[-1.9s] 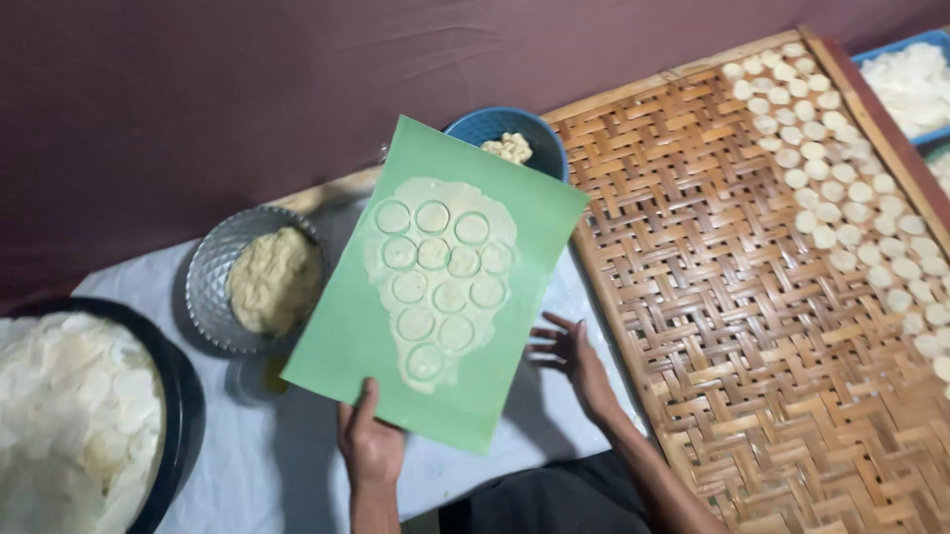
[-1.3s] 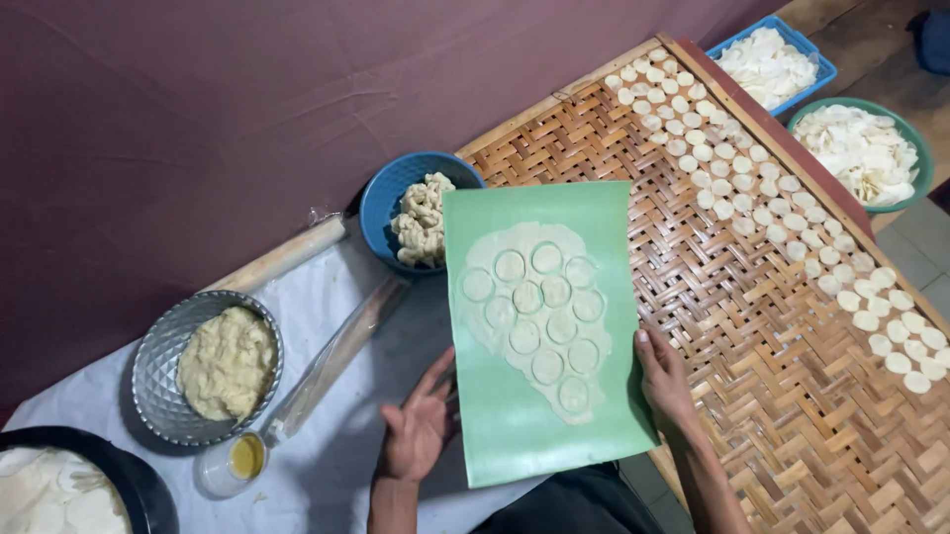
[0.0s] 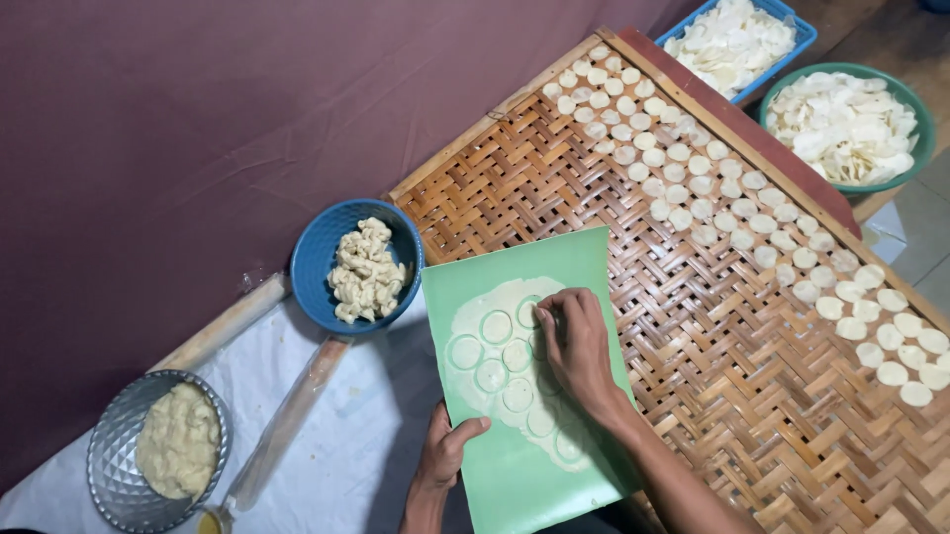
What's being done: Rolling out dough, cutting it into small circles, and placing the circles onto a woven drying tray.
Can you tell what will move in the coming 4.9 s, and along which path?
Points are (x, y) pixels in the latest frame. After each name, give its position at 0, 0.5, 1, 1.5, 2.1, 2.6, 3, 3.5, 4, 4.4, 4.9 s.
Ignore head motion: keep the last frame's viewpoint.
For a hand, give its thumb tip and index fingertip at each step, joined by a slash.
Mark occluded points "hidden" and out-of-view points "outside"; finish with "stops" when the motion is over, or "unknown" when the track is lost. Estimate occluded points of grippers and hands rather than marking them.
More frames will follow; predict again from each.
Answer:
green plastic sheet with rolled dough: (531, 378) (553, 390) (634, 393) (667, 391) (680, 404) (689, 411) (691, 425) (699, 437) (707, 439) (690, 430) (702, 432)
small dough circle: (531, 311) (562, 332) (814, 387) (880, 392) (885, 401) (902, 406) stops
small dough circle: (496, 326) (525, 332) (622, 327) (662, 324) (676, 337) (690, 342) (691, 355) (728, 370) (748, 386) (875, 426) (879, 424)
small dough circle: hidden hidden (667, 363) (705, 365) (720, 379) (731, 386) hidden hidden hidden (733, 403) (744, 405)
small dough circle: hidden hidden (688, 352) (726, 356) (740, 370) (752, 379) hidden hidden hidden (753, 396) (765, 398)
small dough circle: (465, 352) (492, 351) (584, 334) (622, 329) (635, 338) (646, 345) (649, 360) (660, 367) (669, 368) (655, 357) (661, 357)
small dough circle: hidden hidden (688, 387) (722, 390) (736, 405) hidden hidden hidden hidden (746, 429) (757, 430)
small dough circle: (517, 355) (541, 363) (629, 361) (665, 360) (676, 372) (690, 378) hidden hidden hidden (693, 391) (701, 393)
small dough circle: (491, 375) (515, 379) (598, 367) (634, 362) (645, 373) (657, 379) (660, 395) (666, 401) (677, 403) (661, 390) (669, 393)
small dough circle: hidden hidden (655, 400) (688, 400) (700, 413) (713, 420) hidden hidden hidden (710, 432) (721, 436)
small dough circle: hidden hidden (670, 433) (701, 435) (713, 450) hidden hidden hidden hidden (719, 469) (731, 472)
small dough circle: (542, 420) (560, 431) (631, 431) (662, 429) (673, 441) (683, 445) hidden hidden hidden (682, 457) (693, 462)
left hand: (480, 425)/(489, 393) (499, 427)/(508, 398) (574, 406)/(582, 385) (609, 398)/(616, 366) (619, 409)/(630, 383) (627, 414)/(644, 398) (628, 431)/(644, 407) (635, 435)/(649, 410) (646, 438)/(659, 413) (633, 425)/(642, 405) (640, 427)/(647, 403)
right hand: (538, 312)/(544, 310) (565, 341)/(569, 326) (818, 393)/(821, 387) (896, 399)/(901, 398) (901, 409)/(913, 413) (760, 396)/(770, 382) (717, 375)/(722, 355) (730, 372)/(735, 374) (751, 387)/(752, 382) (887, 430)/(892, 429) (892, 429)/(898, 429)

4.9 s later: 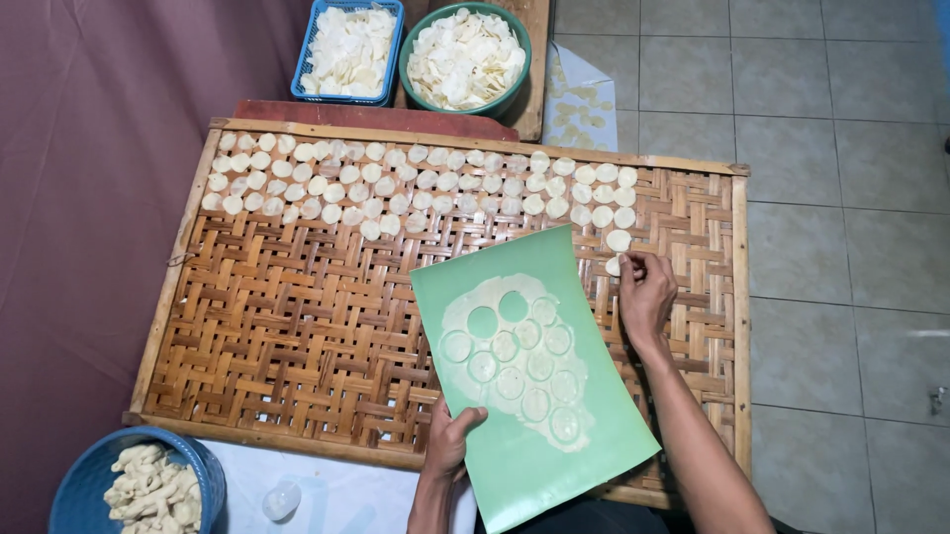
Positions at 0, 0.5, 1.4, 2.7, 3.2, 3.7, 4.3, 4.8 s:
small dough circle: (527, 334) (520, 333) (518, 340) (611, 291) stops
small dough circle: (543, 310) (538, 308) (536, 313) (537, 318) (533, 316) (538, 318) (577, 278) (593, 237)
right hand: (624, 261)/(628, 257) (532, 340)/(528, 328) (515, 345)/(526, 331) (615, 287)/(620, 280) (551, 326)/(551, 312) (543, 321)/(548, 318) (580, 277)/(587, 262) (594, 238)/(603, 225)

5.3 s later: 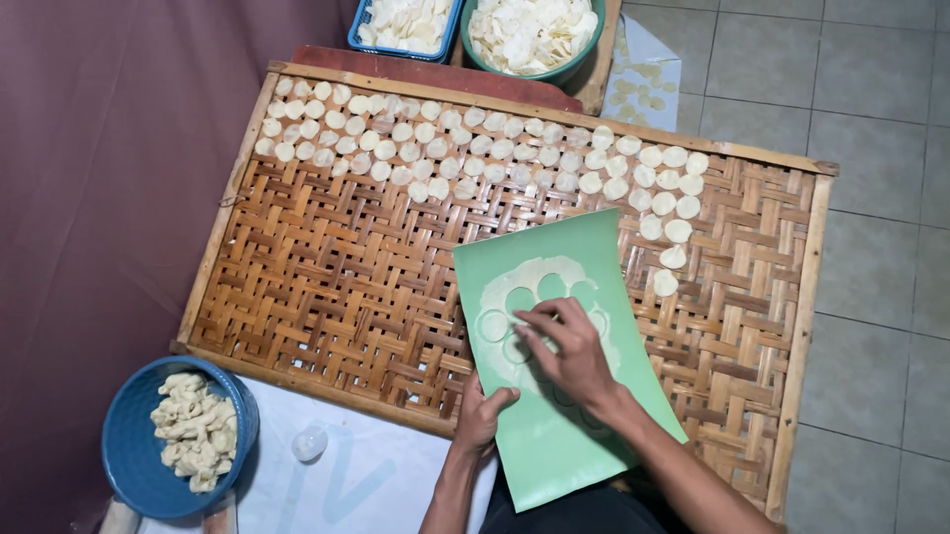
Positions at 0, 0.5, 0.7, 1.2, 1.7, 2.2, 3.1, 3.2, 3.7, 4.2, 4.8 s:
small dough circle: (493, 325) (497, 328) (499, 328) (501, 323) (631, 248) (642, 252) stops
small dough circle: (597, 322) (596, 328) (600, 333) (603, 328) (581, 325) (583, 325) (587, 321) (587, 321) (595, 322) (641, 281) (647, 276)
right hand: (520, 332)/(515, 317) (505, 329)/(503, 321) (509, 325)/(514, 321) (502, 330)/(503, 319) (631, 243)/(635, 234) (651, 248)/(667, 232) (594, 322)/(599, 312) (592, 321)/(600, 321) (590, 324)/(593, 319) (644, 278)/(649, 270) (643, 279)/(647, 268)

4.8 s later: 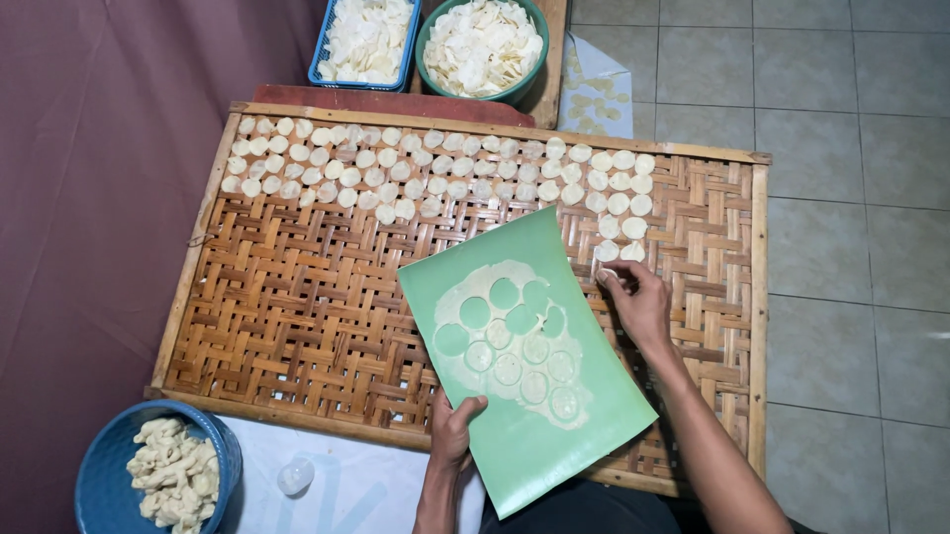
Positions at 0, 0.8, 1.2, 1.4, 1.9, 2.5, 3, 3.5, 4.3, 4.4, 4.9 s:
small dough circle: (497, 334) (503, 333) (504, 330) (504, 331) (574, 260) (585, 224) stops
small dough circle: (478, 356) (483, 355) (487, 353) (486, 355) (477, 355) (479, 354) (481, 350) (477, 355) (567, 213) (566, 215) (562, 221)
right hand: (604, 278)/(607, 267) (605, 272)/(609, 268) (511, 341)/(510, 325) (507, 338)/(514, 330) (577, 259)/(583, 250) (588, 222)/(598, 213) (501, 347)/(499, 336) (488, 359)/(485, 346) (567, 212)/(575, 205) stops

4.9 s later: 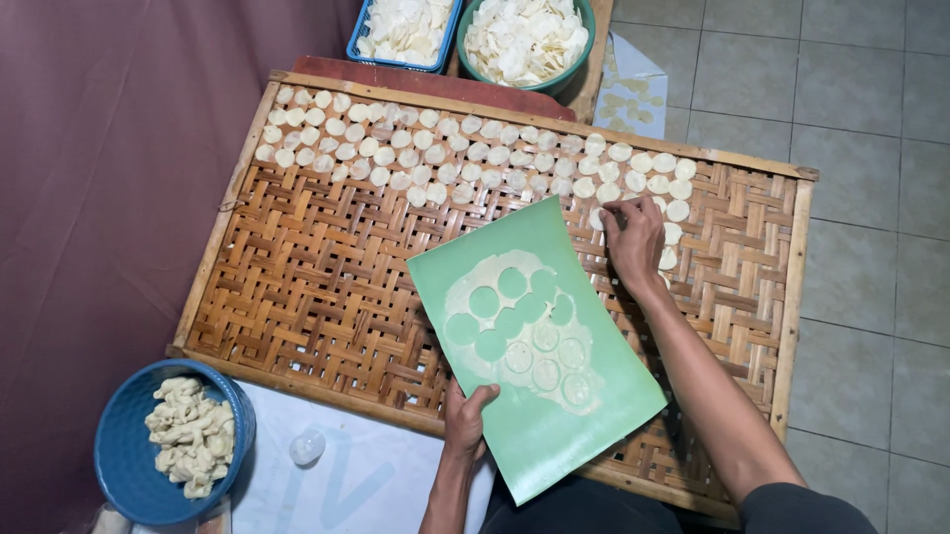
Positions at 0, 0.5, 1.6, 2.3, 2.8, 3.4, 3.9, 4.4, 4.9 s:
green plastic sheet with rolled dough: (530, 346) (514, 334) (521, 338) (516, 342) (514, 342) (510, 334) stops
small dough circle: (545, 337) (535, 326) (538, 333) (597, 260) (579, 213) stops
small dough circle: (572, 353) hidden hidden (561, 345) (558, 345) (554, 338) stops
small dough circle: (545, 374) (539, 364) (543, 368) (537, 368) (533, 368) (531, 362) stops
left hand: (492, 393)/(489, 362) (484, 386)/(480, 356) (490, 390)/(487, 359) (485, 391)/(480, 358) (481, 393)/(477, 361) (478, 388)/(474, 356) stops
right hand: (604, 214)/(608, 209) (551, 307)/(548, 302) (544, 332)/(549, 327) (610, 259)/(604, 251) (585, 206)/(581, 200) (566, 281)/(566, 277) (561, 339)/(560, 325) (560, 338)/(565, 335) (563, 336)/(559, 326)

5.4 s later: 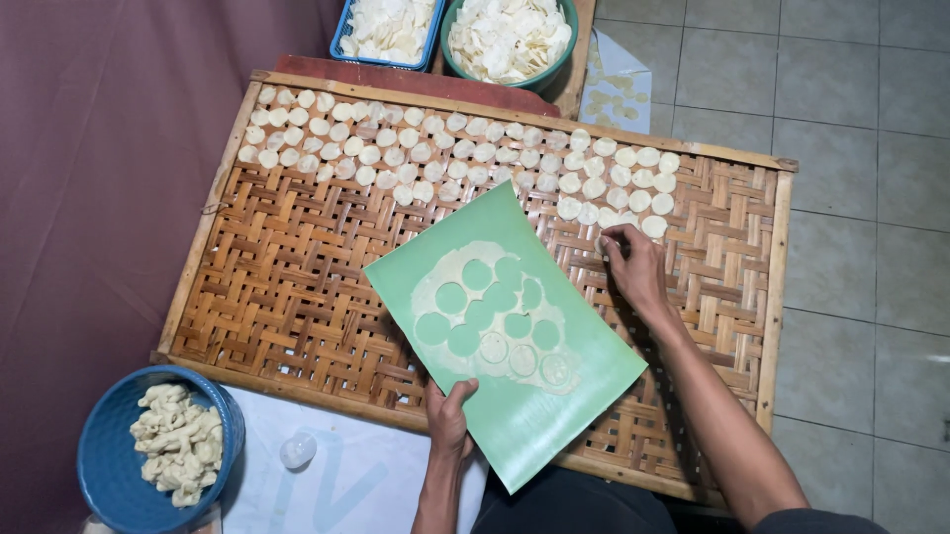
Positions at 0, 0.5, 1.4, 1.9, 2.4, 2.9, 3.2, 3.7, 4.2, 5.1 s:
small dough circle: (522, 359) (523, 358) (519, 353) (518, 353) (521, 354) (523, 351) (522, 352) (520, 355) (528, 364) (573, 235)
right hand: (604, 242)/(606, 233) (606, 240)/(606, 232) (536, 341)/(532, 337) (524, 355)/(532, 347) (524, 357)/(524, 349) (517, 355)/(533, 326) (515, 352)/(524, 328) (524, 359)/(522, 340) (533, 365)/(533, 357) (579, 233)/(583, 226)

